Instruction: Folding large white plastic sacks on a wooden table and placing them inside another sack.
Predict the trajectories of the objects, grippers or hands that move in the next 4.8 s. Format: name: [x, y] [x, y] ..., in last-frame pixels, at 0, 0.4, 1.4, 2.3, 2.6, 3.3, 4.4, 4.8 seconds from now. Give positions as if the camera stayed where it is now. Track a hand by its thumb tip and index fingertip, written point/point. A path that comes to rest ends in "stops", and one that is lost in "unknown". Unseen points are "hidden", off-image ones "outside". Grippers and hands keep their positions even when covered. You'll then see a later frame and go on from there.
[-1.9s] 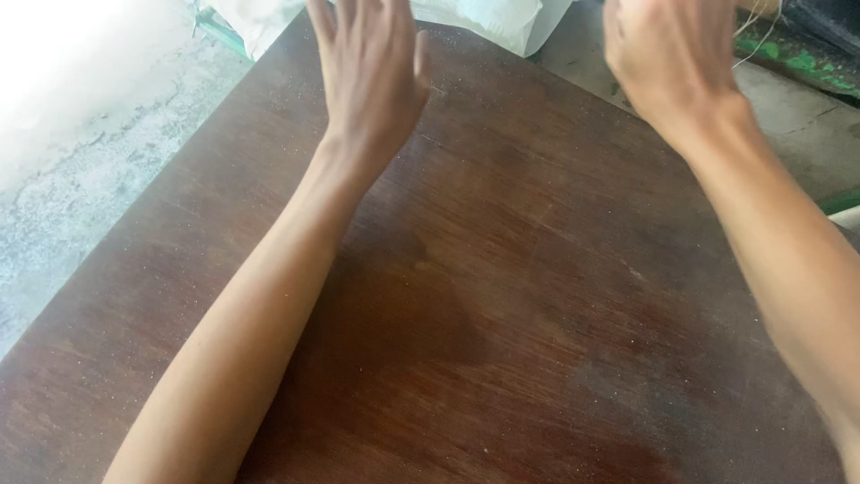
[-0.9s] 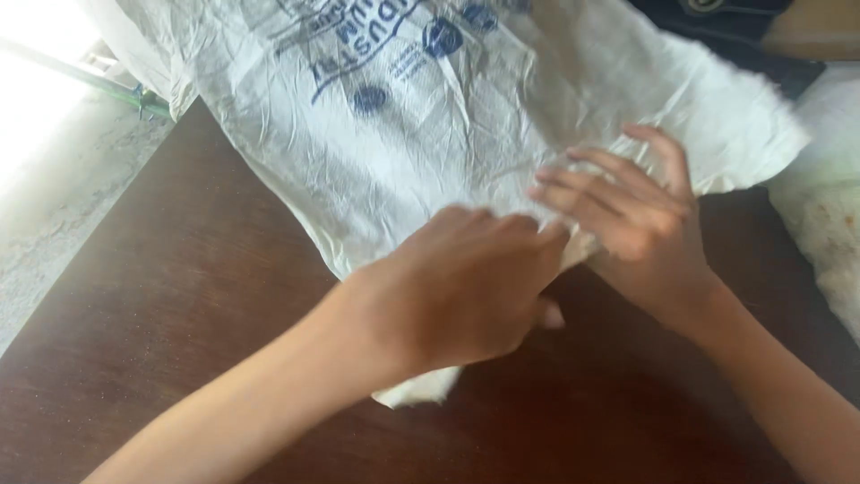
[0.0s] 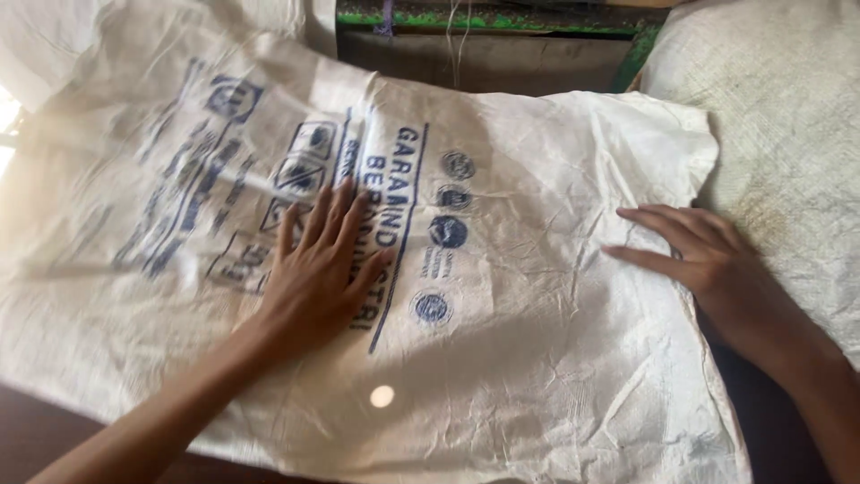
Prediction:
white woven sack with blue print: [363, 269] [376, 269] [391, 271] [377, 272] [376, 280] [370, 278] [398, 268] [373, 265]
left hand: [386, 253]/[365, 189] [387, 273]/[354, 205] [441, 269]/[438, 202] [485, 350]/[499, 276] [475, 335]/[487, 263] [467, 322]/[471, 248] [470, 322]/[475, 249] [473, 313]/[478, 248]
right hand: [685, 252]/[610, 251] [708, 253]/[670, 214] [602, 314]/[603, 251] [530, 363]/[526, 289] [516, 376]/[504, 306] [621, 290]/[664, 237] [637, 299]/[638, 226] [575, 311]/[556, 233]

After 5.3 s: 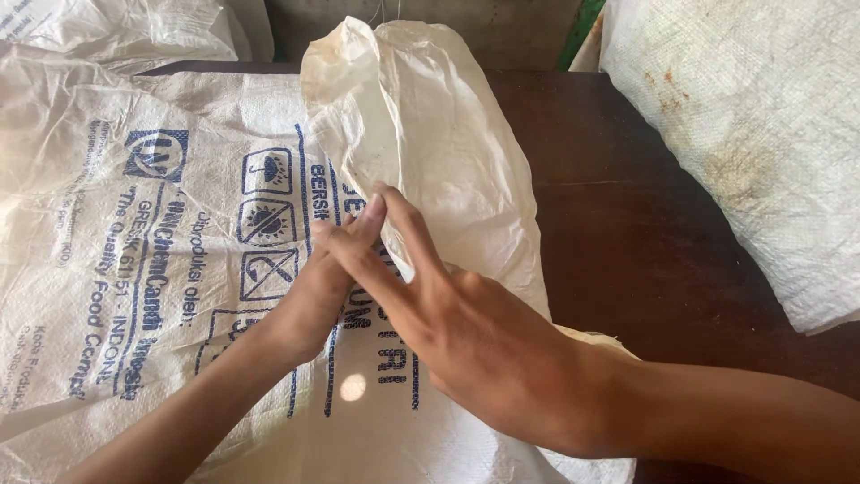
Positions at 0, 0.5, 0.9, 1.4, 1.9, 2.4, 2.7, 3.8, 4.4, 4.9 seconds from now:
white woven sack with blue print: [296, 269] [296, 271] [287, 270] [283, 267] [341, 275] [347, 272] [364, 273] [363, 278] [403, 285] [440, 280]
left hand: [370, 219]/[393, 207] [340, 220]/[345, 246] [324, 220]/[339, 240] [285, 179]/[350, 171] [369, 207]/[360, 213] [357, 220]/[358, 223] [363, 224]/[367, 217] [379, 232]/[374, 204] [354, 227]/[344, 174] [341, 267]/[333, 242]
right hand: [442, 311]/[334, 221] [576, 168]/[556, 144] [475, 258]/[466, 205] [453, 268]/[453, 238] [509, 247]/[525, 203] [593, 229]/[548, 234] [572, 297]/[567, 284] [587, 171]/[543, 175] [559, 207]/[543, 206] [613, 207]/[609, 178]

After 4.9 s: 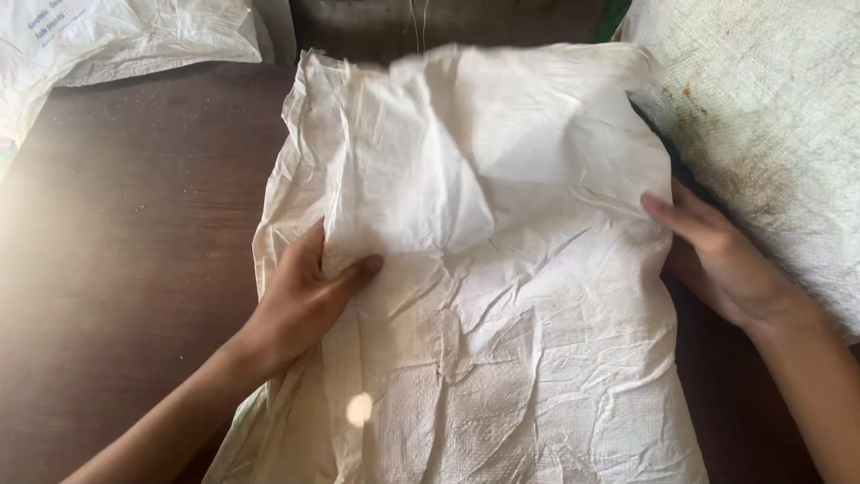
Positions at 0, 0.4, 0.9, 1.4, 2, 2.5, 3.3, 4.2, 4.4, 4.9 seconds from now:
white woven sack with blue print: [470, 276] [481, 265] [483, 277] [477, 275] [481, 273] [469, 278] [471, 264] [453, 265] stops
left hand: [377, 261]/[367, 237] [363, 241]/[368, 209] [353, 250]/[319, 214] [307, 266]/[274, 177] [432, 347]/[446, 259] [468, 357]/[463, 304] [537, 412]/[573, 337] [495, 208]/[499, 144] [494, 219]/[497, 150] [492, 215]/[495, 153]
right hand: [642, 206]/[634, 178] [636, 250]/[621, 215] [607, 249]/[656, 183] [606, 242]/[666, 171] [603, 261]/[638, 187] [612, 155]/[634, 94] [616, 4]/[600, 21] [551, 31]/[603, 82] [545, 46]/[600, 73] [595, 93]/[587, 79]

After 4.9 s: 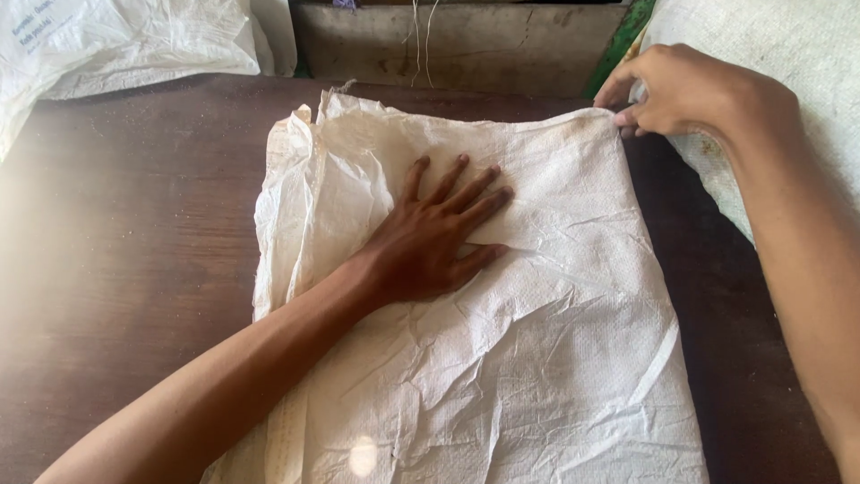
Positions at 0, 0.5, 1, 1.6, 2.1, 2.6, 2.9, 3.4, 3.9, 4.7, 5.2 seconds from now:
white woven sack with blue print: [464, 302] [467, 304] [468, 304] [465, 304] [469, 300] [488, 303] [491, 302] [492, 301] [477, 296] [478, 303] [483, 305]
left hand: [506, 252]/[508, 186] [508, 255]/[514, 186] [509, 254]/[513, 185] [505, 249]/[506, 186] [505, 243]/[505, 187] [306, 110]/[330, 107] [287, 94]/[314, 88] [293, 141]/[324, 100] [249, 49]/[254, 35] [425, 352]/[419, 264] [304, 333]/[338, 266]
right hand: [613, 123]/[604, 108] [627, 84]/[611, 77] [635, 53]/[620, 45] [634, 103]/[612, 67] [649, 75]/[636, 72] [663, 81]/[640, 73] [605, 74]/[601, 46] [503, 155]/[501, 112] [511, 157]/[511, 113] [512, 317]/[496, 238] [513, 317]/[499, 240]

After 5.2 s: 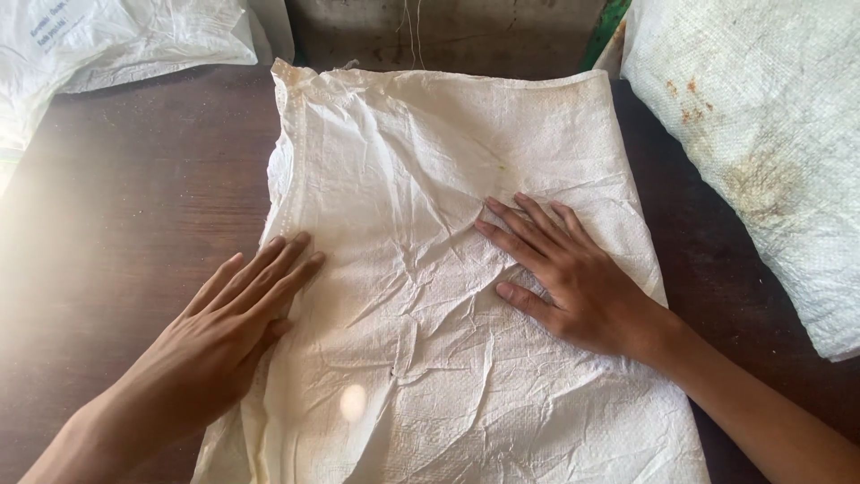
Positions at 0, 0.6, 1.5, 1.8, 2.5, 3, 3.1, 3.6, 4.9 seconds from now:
white woven sack with blue print: [464, 282] [466, 283] [470, 278] [474, 289] [491, 299] [520, 94] [487, 135] [480, 216] [469, 242]
left hand: [289, 315]/[321, 249] [462, 295]/[459, 177] [460, 281]/[452, 227] [437, 260]/[448, 252] [368, 254]/[400, 254] [350, 61]/[361, 49] [376, 125]/[414, 104] [312, 280]/[388, 212] [488, 267]/[478, 192]
right hand: [494, 294]/[478, 220] [539, 335]/[543, 197] [545, 299]/[547, 233] [587, 255]/[549, 250] [645, 288]/[587, 268] [701, 129]/[664, 55] [678, 193]/[614, 122] [639, 322]/[529, 254] [514, 259]/[499, 190]

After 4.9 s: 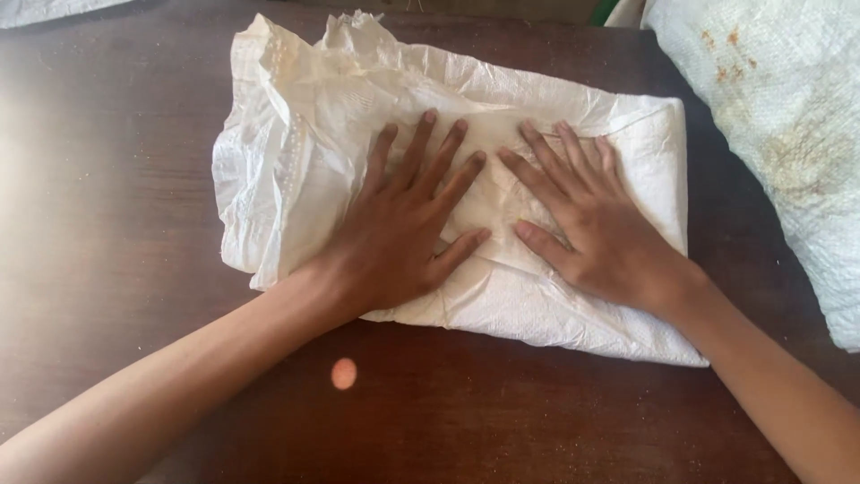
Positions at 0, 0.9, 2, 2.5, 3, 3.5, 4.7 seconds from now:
white woven sack with blue print: [464, 208] [467, 199] [477, 201] [472, 203] [474, 204] [469, 203] [440, 193]
left hand: [484, 237]/[476, 152] [481, 238]/[478, 155] [418, 193]/[441, 113] [397, 174]/[413, 94] [401, 177]/[409, 109] [381, 147]/[395, 65] outside
right hand: [513, 229]/[500, 150] [510, 237]/[505, 153] [508, 235]/[505, 152] [508, 234]/[505, 154] [509, 235]/[506, 153] [510, 233]/[505, 151] [600, 144]/[617, 132]

